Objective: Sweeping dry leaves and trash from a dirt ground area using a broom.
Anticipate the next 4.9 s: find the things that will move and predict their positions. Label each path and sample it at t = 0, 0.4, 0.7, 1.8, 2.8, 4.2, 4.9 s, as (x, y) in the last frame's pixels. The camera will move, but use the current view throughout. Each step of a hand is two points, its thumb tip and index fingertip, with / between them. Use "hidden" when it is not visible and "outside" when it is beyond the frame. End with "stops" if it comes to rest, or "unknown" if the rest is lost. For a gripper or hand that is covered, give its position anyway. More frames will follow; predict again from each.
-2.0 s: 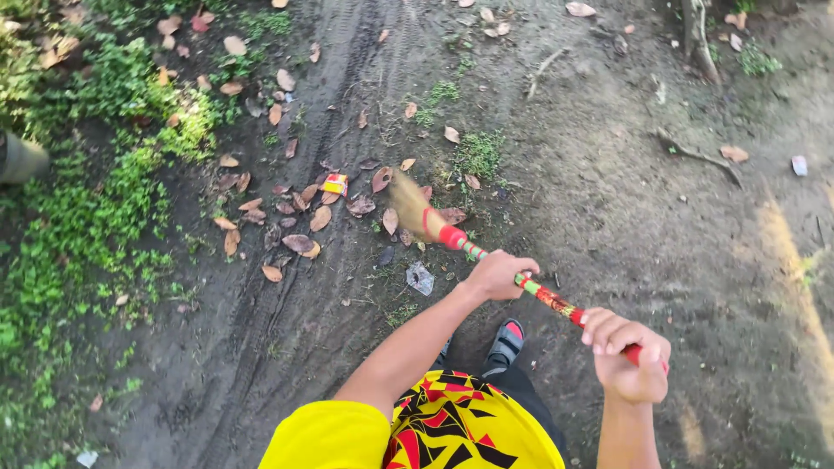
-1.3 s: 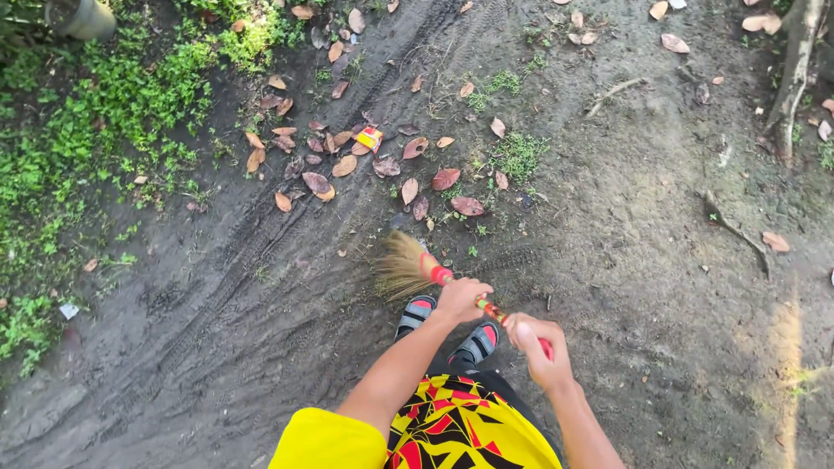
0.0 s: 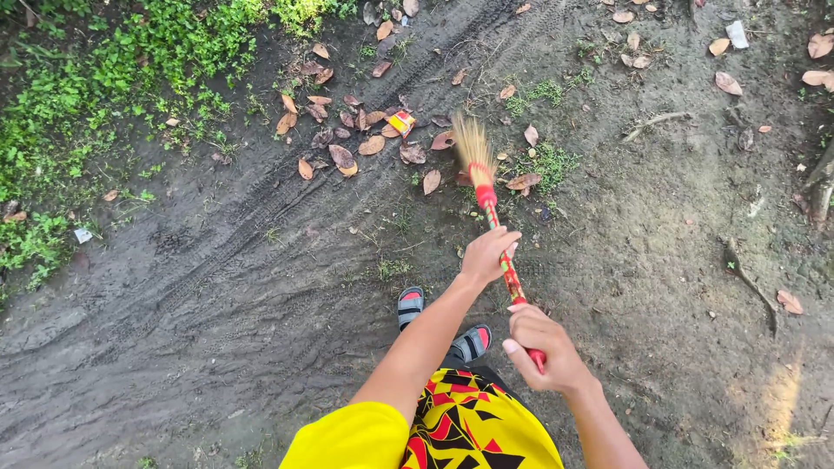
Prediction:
straw broom with red patterned handle: (493, 219) (462, 223) (421, 242) (439, 79) (518, 4) (488, 18) outside
left hand: (515, 248)/(519, 236) (506, 252)/(512, 238) (463, 257)/(464, 251) (487, 119)/(488, 106) (539, 58)/(548, 30) (537, 59)/(542, 38) (518, 35)/(522, 20)
right hand: (508, 342)/(528, 350) (613, 287)/(593, 306) (547, 216)/(541, 235) (508, 129)/(509, 143) (534, 55)/(556, 55) outside (502, 1)/(506, 18)

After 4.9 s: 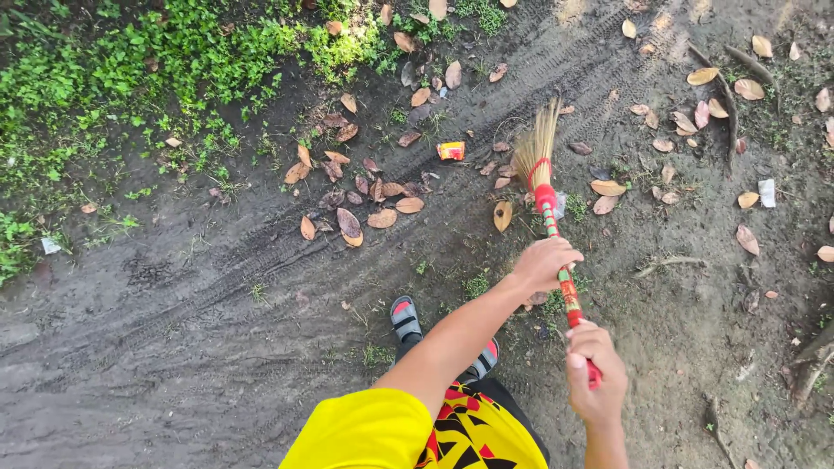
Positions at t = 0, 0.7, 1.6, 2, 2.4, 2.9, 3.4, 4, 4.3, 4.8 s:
straw broom with red patterned handle: (551, 225) (354, 276) (391, 206) (384, 244) (403, 200) (292, 226) (349, 117) (262, 123) (277, 149) (289, 95)
yellow and red snack wrapper: (451, 151) (451, 151) (417, 88) (492, 91) stops
left hand: (569, 272)/(577, 262) (397, 289)/(398, 284) (445, 234)/(449, 220) (424, 260)/(429, 253) (436, 234)/(437, 224) (355, 240)/(353, 227) (386, 155)/(387, 144) (328, 149)/(327, 138) (325, 178)/(324, 174) (346, 150)/(349, 138)
right hand: (574, 349)/(572, 358) (431, 285)/(428, 298) (436, 292)/(441, 309) (423, 288)/(421, 302) (370, 309)/(387, 313) (379, 233)/(387, 254) (302, 190)/(318, 196) (341, 107)/(351, 133) (314, 153)/(314, 164) (252, 166)/(262, 181)

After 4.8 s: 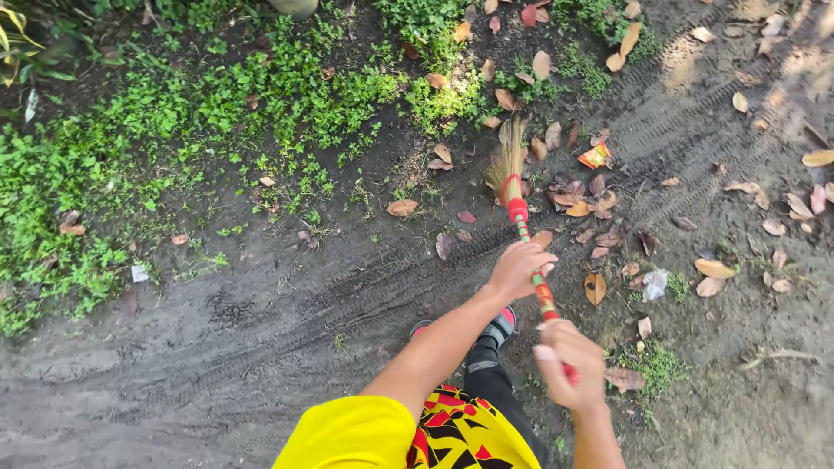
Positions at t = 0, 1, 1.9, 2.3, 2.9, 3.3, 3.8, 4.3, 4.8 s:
straw broom with red patterned handle: (524, 231) (513, 258) (503, 241) (396, 283) (446, 212) (451, 196) (523, 106) (460, 135) (579, 36)
left hand: (545, 272)/(553, 262) (534, 306)/(544, 297) (533, 288)/(538, 278) (444, 302)/(448, 300) (485, 262)/(490, 250) (477, 236)/(483, 232) (550, 172)/(555, 155) (484, 181)/(490, 170) (592, 99)/(597, 90)
right hand: (541, 346)/(549, 362) (528, 406)/(524, 418) (546, 370)/(536, 370) (533, 296)/(514, 321) (545, 313)/(531, 329) (532, 224)/(521, 248) (580, 174)/(570, 191) (550, 150)/(543, 176) (576, 71)/(583, 89)

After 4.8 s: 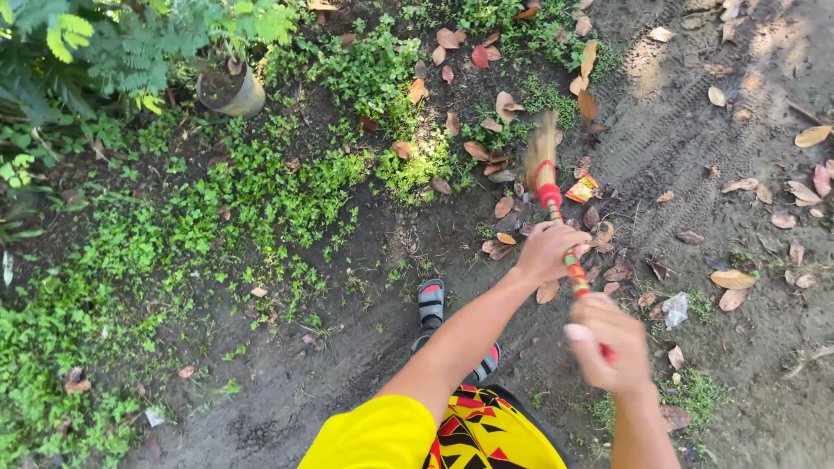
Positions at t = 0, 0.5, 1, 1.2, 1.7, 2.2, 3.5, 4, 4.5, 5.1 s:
straw broom with red patterned handle: (556, 219) (446, 227) (515, 159) (511, 153) (474, 190) (493, 167) (591, 222) (613, 205) (636, 200) (608, 255)
left hand: (583, 250)/(587, 241) (490, 259)/(496, 251) (527, 207)/(534, 200) (541, 215)/(551, 199) (498, 241)/(501, 236) (531, 225)/(532, 216) (599, 273)/(614, 259) (640, 259)/(645, 250) (630, 259)/(640, 250) (628, 295)/(640, 291)
right hand: (572, 328)/(584, 340) (583, 241)/(568, 267) (459, 252)/(478, 265) (534, 250)/(528, 266) (552, 236)/(532, 257) (630, 255)/(600, 278) (632, 291)/(641, 315) (771, 322)/(746, 344) (643, 308)/(669, 327) (742, 307)/(731, 335)

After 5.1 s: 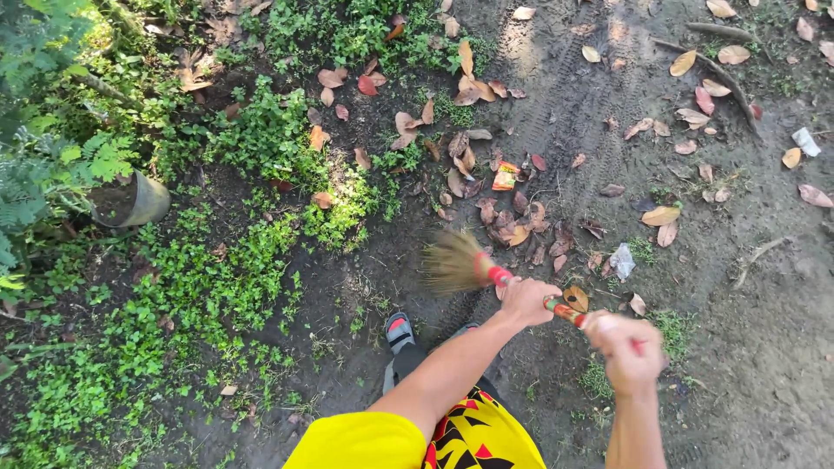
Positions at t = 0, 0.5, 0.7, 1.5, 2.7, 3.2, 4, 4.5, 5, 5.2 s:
straw broom with red patterned handle: (509, 284) (530, 232) (466, 237) (468, 198) (426, 216) (487, 208) (483, 190) (532, 276) (512, 247) (532, 229)
yellow and red snack wrapper: (506, 176) (509, 164) (500, 155) (488, 99) (531, 142) stops
left hand: (549, 305)/(557, 298) (568, 286)/(582, 264) (510, 279)/(522, 265) (481, 259)/(498, 248) (456, 258)/(467, 250) (496, 254)/(503, 248) (489, 232)/(496, 228) (526, 337)/(539, 337) (488, 303)/(503, 307) (501, 286)/(526, 290)
right hand: (620, 324)/(620, 352) (640, 369)/(627, 381) (632, 318)/(606, 343) (426, 316)/(426, 330) (514, 314)/(491, 318) (445, 297)/(439, 306) (439, 271)/(436, 290) (471, 337)/(458, 345) (477, 344)/(460, 342) (478, 365)/(460, 360)

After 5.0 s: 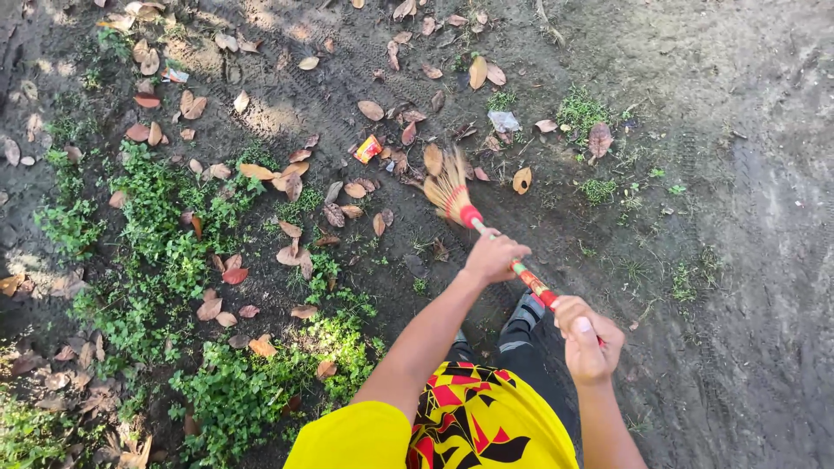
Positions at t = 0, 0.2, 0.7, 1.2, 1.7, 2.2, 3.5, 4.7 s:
straw broom with red patterned handle: (483, 231) (476, 207) (619, 225) (538, 155) (595, 102) (737, 102) (586, 54) (711, 53)
large reddish-brown dry leaf: (599, 141) (599, 141) (599, 141) (599, 141) (599, 141) (599, 141) (599, 141) outside
orange oval dry leaf: (521, 181) (521, 181) (521, 181) (510, 141) hidden hidden hidden hidden
left hand: (519, 270)/(529, 258) (509, 253)/(524, 232) (632, 270)/(652, 254) (543, 208)/(546, 203) (600, 171)/(607, 161) (712, 177)/(727, 171) (581, 130)/(585, 122) (683, 135)/(688, 129)
right hand: (581, 322)/(569, 335) (602, 330)/(587, 343) (637, 308)/(637, 325) (616, 217)/(609, 234) (750, 199)/(727, 216) (806, 129)/(793, 152) (694, 74)/(670, 106) outside/(804, 123)

